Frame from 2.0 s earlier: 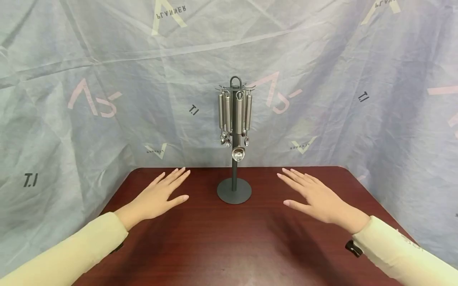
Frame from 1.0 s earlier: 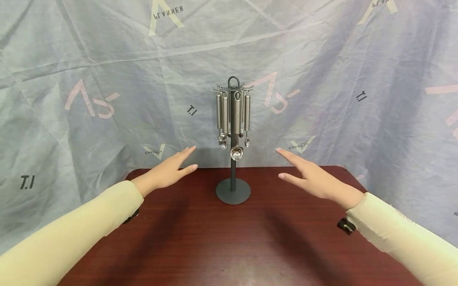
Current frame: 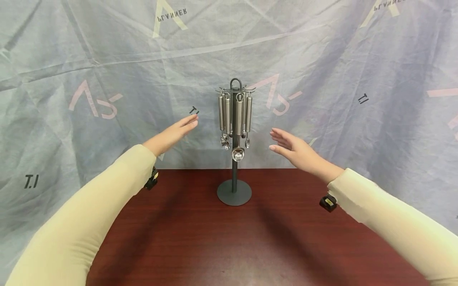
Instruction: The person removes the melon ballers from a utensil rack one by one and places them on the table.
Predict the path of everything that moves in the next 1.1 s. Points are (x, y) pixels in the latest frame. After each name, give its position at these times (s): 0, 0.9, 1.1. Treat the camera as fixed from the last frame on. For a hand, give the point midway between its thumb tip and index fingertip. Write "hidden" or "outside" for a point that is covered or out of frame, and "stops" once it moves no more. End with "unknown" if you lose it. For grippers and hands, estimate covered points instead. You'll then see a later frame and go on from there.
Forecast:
left hand: (200, 117) (208, 92) (212, 88)
right hand: (273, 137) (262, 120) (261, 117)

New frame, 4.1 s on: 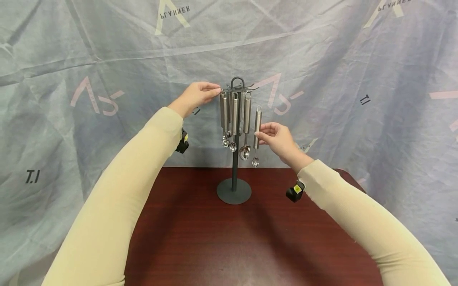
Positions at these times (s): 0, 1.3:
small oval steel melon baller: (257, 137) (242, 155)
right hand: (259, 131) (244, 150)

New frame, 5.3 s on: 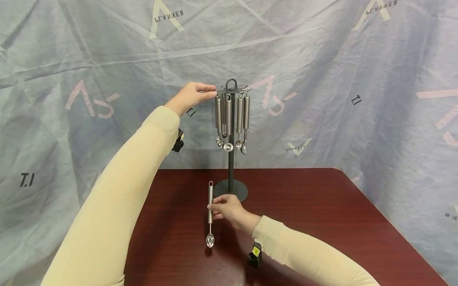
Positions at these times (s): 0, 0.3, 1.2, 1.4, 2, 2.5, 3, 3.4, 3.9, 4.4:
small oval steel melon baller: (210, 214) (208, 219) (203, 232) (202, 232) stops
right hand: (212, 205) (210, 210) (205, 225) (205, 225) (205, 224) (205, 225) (205, 225) (207, 220) (213, 202) (228, 183)

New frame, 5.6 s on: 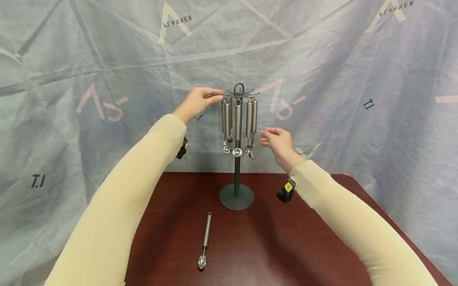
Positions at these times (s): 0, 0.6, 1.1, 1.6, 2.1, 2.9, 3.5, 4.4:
large steel scoop: (254, 127) (254, 127) (256, 127) (261, 126) (262, 127) (266, 136) (266, 143) (262, 156)
right hand: (264, 130) (260, 119) (258, 119) (263, 118) (264, 118) (268, 127) (267, 134) (265, 147)

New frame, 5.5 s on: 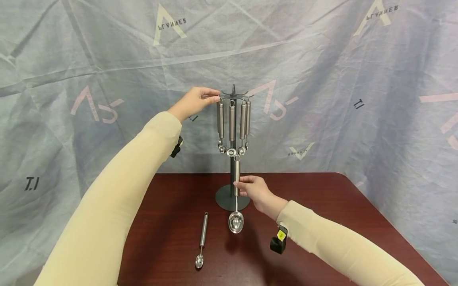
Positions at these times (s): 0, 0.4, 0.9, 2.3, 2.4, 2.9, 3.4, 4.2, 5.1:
large steel scoop: (237, 194) (231, 202) (225, 216) (215, 244) stops
right hand: (238, 181) (233, 190) (227, 204) (217, 231) (217, 233) (217, 232) (216, 233) (224, 211) (246, 174)

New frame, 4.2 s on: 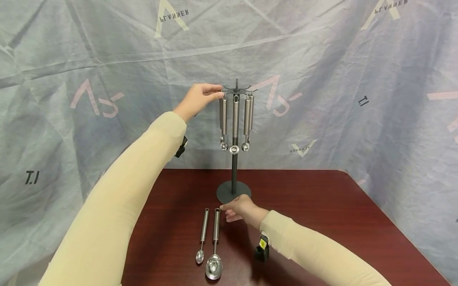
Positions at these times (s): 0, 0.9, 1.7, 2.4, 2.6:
right hand: (226, 208) (248, 171) (260, 138) (257, 120) (255, 117)

